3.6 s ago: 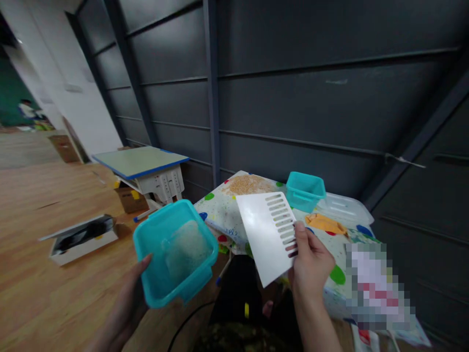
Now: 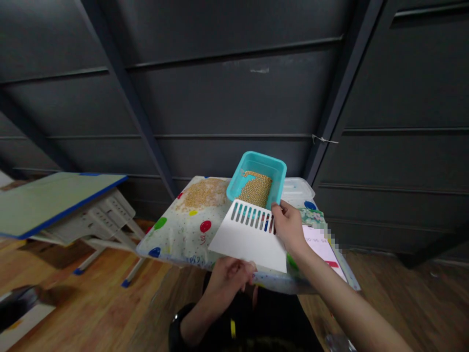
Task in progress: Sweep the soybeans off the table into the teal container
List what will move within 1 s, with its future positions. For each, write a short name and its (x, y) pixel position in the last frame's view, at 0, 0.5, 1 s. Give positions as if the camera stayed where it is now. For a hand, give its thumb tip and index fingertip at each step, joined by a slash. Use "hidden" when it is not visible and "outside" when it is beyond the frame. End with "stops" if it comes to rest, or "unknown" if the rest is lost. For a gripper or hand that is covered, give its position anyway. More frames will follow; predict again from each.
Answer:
white slotted plastic scraper: (251, 235) (244, 253) (221, 325)
teal container with soybeans: (257, 183) (250, 197) (198, 242)
left hand: (257, 261)/(255, 279) (227, 308)/(225, 326) (150, 274)/(171, 261)
right hand: (270, 203)/(272, 214) (266, 218)/(268, 227) (226, 252)/(236, 263)

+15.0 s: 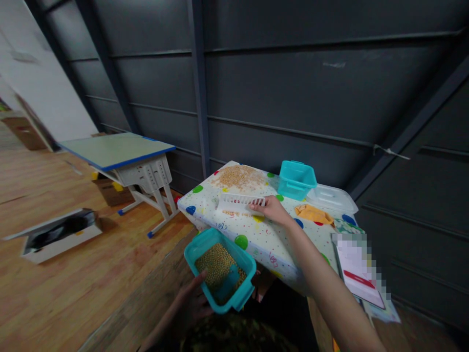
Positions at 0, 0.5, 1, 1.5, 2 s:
white slotted plastic scraper: (240, 203) (241, 212) (242, 214) (263, 234) (257, 244)
right hand: (248, 207)/(262, 211) (251, 217)/(263, 224) (248, 219)/(256, 233) (273, 241)/(276, 258) (268, 252)/(266, 266)

